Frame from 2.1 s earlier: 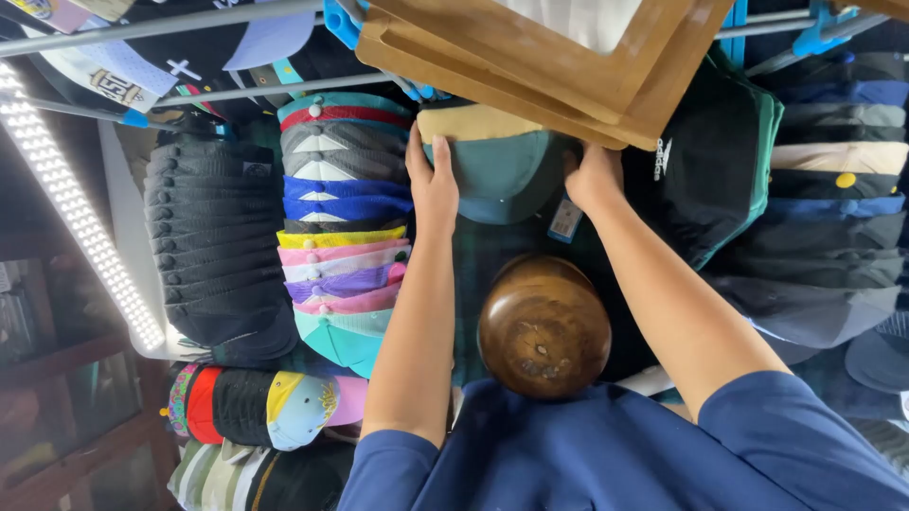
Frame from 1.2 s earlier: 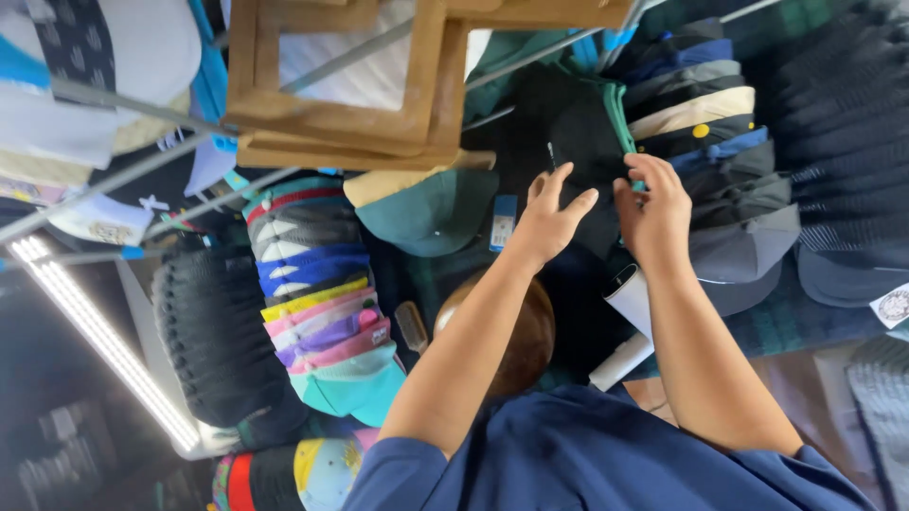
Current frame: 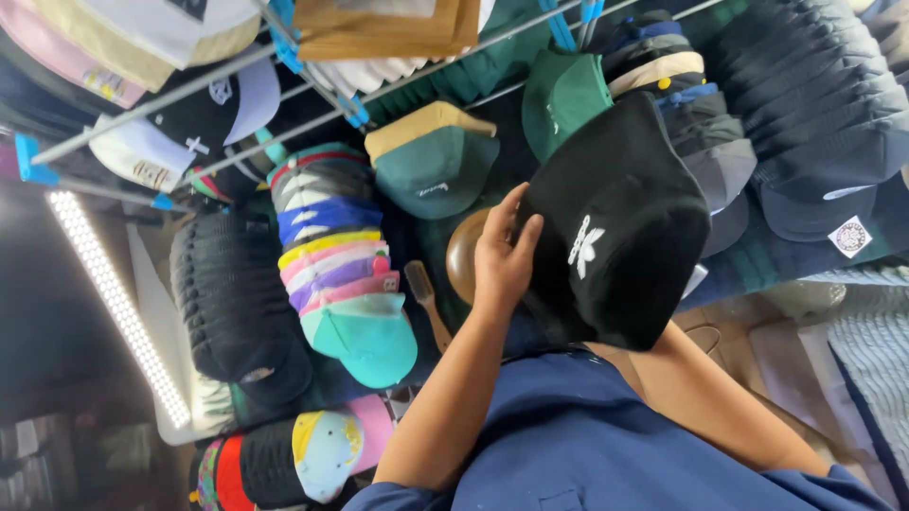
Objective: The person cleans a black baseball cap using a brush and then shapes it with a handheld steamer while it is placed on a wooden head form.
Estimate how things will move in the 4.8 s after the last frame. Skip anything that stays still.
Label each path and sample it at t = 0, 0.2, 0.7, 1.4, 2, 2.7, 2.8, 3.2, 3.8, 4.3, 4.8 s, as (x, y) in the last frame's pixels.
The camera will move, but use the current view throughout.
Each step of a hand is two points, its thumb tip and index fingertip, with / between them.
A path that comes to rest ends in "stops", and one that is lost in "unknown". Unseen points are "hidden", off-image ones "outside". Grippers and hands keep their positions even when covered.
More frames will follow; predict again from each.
black bucket hat with white logo: (618, 224) (561, 320) (499, 361) (514, 268) (495, 258) (497, 264) (498, 262) (500, 260) (506, 264) stops
left hand: (536, 222)/(522, 189) (492, 292)/(475, 278) (442, 381)/(436, 373) (433, 338)/(442, 339) (484, 334)/(496, 334) (491, 329)/(498, 328) (492, 330)/(499, 329) (449, 312)/(463, 314) (453, 331)/(476, 327) (457, 319)/(477, 320) (431, 274)/(444, 288)
right hand: (618, 254)/(597, 227) (565, 314)/(551, 281) (485, 388)/(475, 343) (537, 229)/(545, 176) (456, 205)/(453, 206) (465, 210)/(468, 215) (468, 208)/(467, 215) (507, 201)/(507, 194) (514, 189)/(520, 205) (508, 193)/(514, 203) (546, 222)/(546, 234)

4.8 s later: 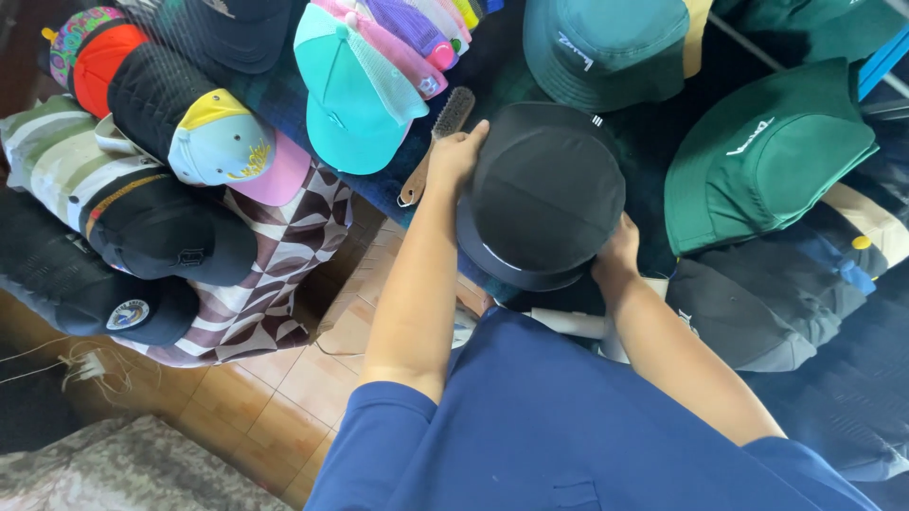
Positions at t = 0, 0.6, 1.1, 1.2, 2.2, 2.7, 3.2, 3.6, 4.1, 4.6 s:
black bucket hat with white logo: (543, 194) (540, 200) (539, 202) (540, 202) (543, 207) (544, 202) (536, 198) (535, 184) (559, 214) (551, 201)
left hand: (492, 124)/(483, 147) (482, 122)/(477, 147) (538, 102)/(512, 108) (545, 105)/(515, 115) (484, 123)/(484, 157) (484, 124)/(485, 146) (461, 259)/(465, 223) (469, 245)/(464, 216) (518, 201)/(528, 171) (529, 129)/(534, 112)
right hand: (613, 199)/(598, 206) (600, 192)/(587, 203) (610, 150)/(611, 158) (610, 149)/(609, 164) (608, 215)/(592, 228) (627, 224)/(595, 224) (561, 282)/(576, 252) (563, 253)/(569, 230) (633, 229)/(662, 193) (606, 192)/(625, 159)

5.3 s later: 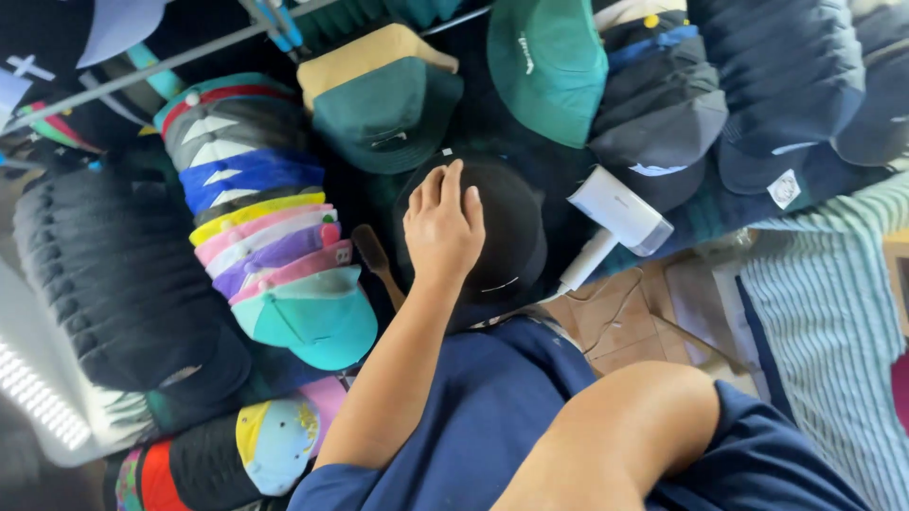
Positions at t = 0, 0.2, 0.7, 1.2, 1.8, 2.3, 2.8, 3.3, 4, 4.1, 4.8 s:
left hand: (471, 191)/(457, 161) (472, 195)/(457, 166) (436, 196)/(446, 170) (439, 179)/(428, 182) (400, 221)/(413, 241) (400, 230)/(427, 240) (394, 216)/(409, 222) (394, 204)/(423, 222) (396, 212)/(423, 235) (396, 211)/(424, 236) (394, 205)/(423, 215)
right hand: (464, 232)/(442, 212) (463, 241)/(443, 220) (480, 198)/(463, 174) (498, 163)/(502, 168) (538, 169)/(532, 177) (537, 179)/(527, 188) (546, 158)/(547, 173) (529, 160)/(528, 174) (525, 178)/(522, 192) (524, 177)/(520, 193) (531, 169)/(526, 180)

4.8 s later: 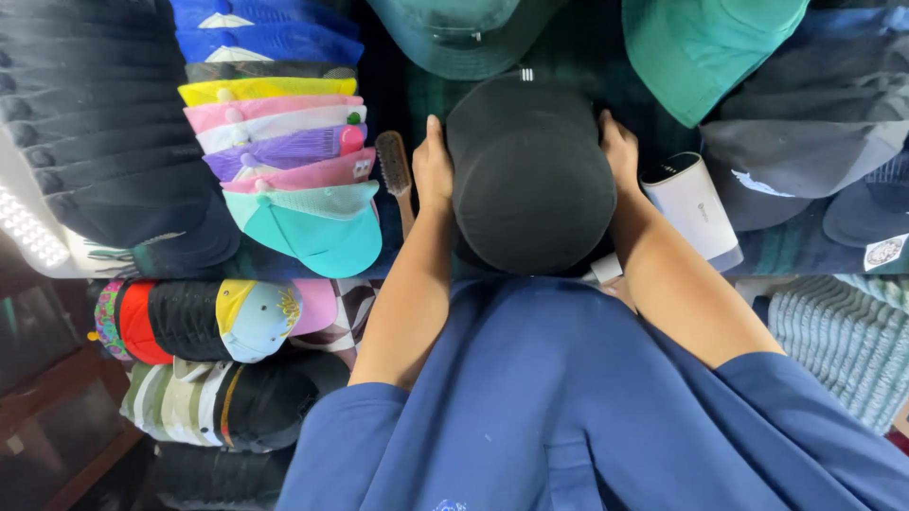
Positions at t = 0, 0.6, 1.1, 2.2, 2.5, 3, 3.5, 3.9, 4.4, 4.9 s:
black bucket hat with white logo: (530, 175) (532, 171) (534, 173) (526, 174) (525, 176) (535, 167) (529, 148) (527, 145) (520, 163) (520, 165)
left hand: (428, 118)/(460, 136) (428, 144)/(458, 175) (425, 150)/(460, 167) (442, 96)/(446, 110) (435, 99)/(452, 141) (455, 92)/(468, 120) (435, 184)/(465, 199) (429, 214)/(461, 213) (459, 249)/(480, 230) (504, 255)/(527, 233)
right hand: (605, 116)/(593, 125) (617, 143)/(601, 150) (610, 152)/(594, 156) (593, 91)/(590, 103) (588, 88)/(578, 117) (573, 93)/(583, 111) (490, 52)/(533, 66) (492, 40)/(536, 44) (468, 68)/(493, 77) (503, 56)/(518, 77)

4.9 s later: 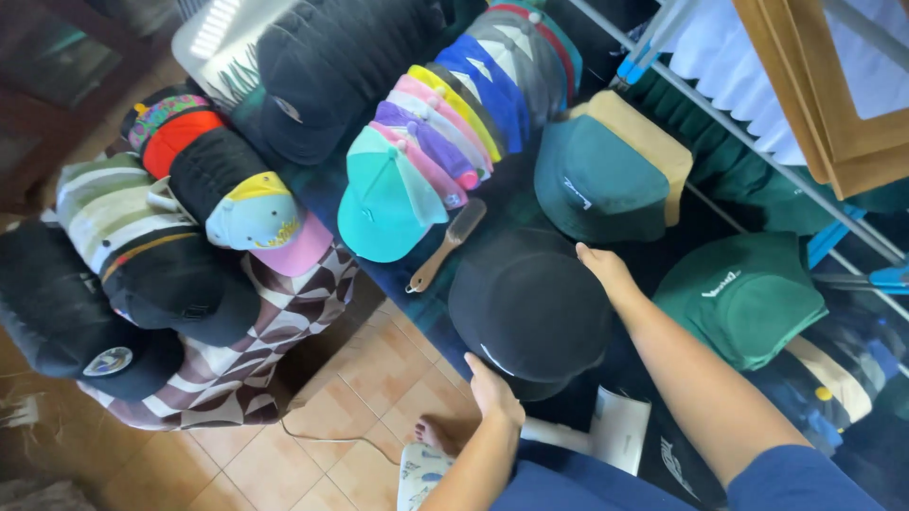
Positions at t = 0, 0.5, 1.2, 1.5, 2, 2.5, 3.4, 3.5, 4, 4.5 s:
black bucket hat with white logo: (530, 312) (529, 311) (546, 334) (539, 328) (534, 326) (531, 336) (560, 328) (556, 325) (530, 311) (521, 318)
left hand: (467, 356)/(491, 361) (467, 350)/(499, 354) (560, 326)/(577, 295) (551, 315)/(576, 288) (584, 332)/(611, 314) (566, 269)/(590, 287) (508, 256)/(538, 251) (513, 253)/(539, 246) (506, 235)/(502, 249) (487, 241)/(487, 265)
right hand: (578, 244)/(573, 265) (585, 251)/(577, 274) (571, 330)/(601, 299) (592, 333)/(616, 313) (591, 338)/(617, 322) (598, 356)/(609, 326) (611, 354)/(617, 312) (620, 358)/(618, 313) (613, 323)/(594, 322) (608, 333)/(584, 333)

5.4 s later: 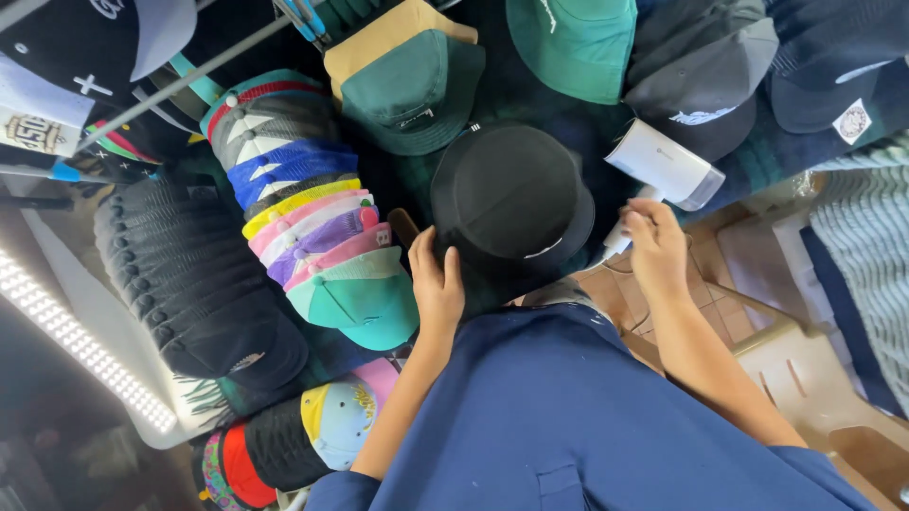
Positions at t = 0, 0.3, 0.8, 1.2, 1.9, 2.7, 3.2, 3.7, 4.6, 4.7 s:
wooden hat brush: (405, 230) (405, 230) (405, 230) (414, 238) (574, 213) (600, 154) (538, 155) (480, 137) (522, 128) (548, 213)
left hand: (448, 248)/(430, 227) (532, 224)/(532, 187) (448, 255)/(439, 238) (446, 265)/(417, 253) (574, 263)/(547, 238) (583, 190)/(562, 207) (510, 191)/(491, 198) (442, 183)/(444, 169) (508, 185)/(497, 181) (506, 242)/(503, 237)
right hand: (633, 215)/(634, 204) (532, 184)/(520, 158) (557, 185)/(545, 152) (562, 191)/(552, 152) (566, 209)/(550, 131) (559, 237)/(546, 141) (548, 227)/(552, 145) (544, 242)/(582, 170) (537, 242)/(585, 181) (535, 239)/(577, 186)

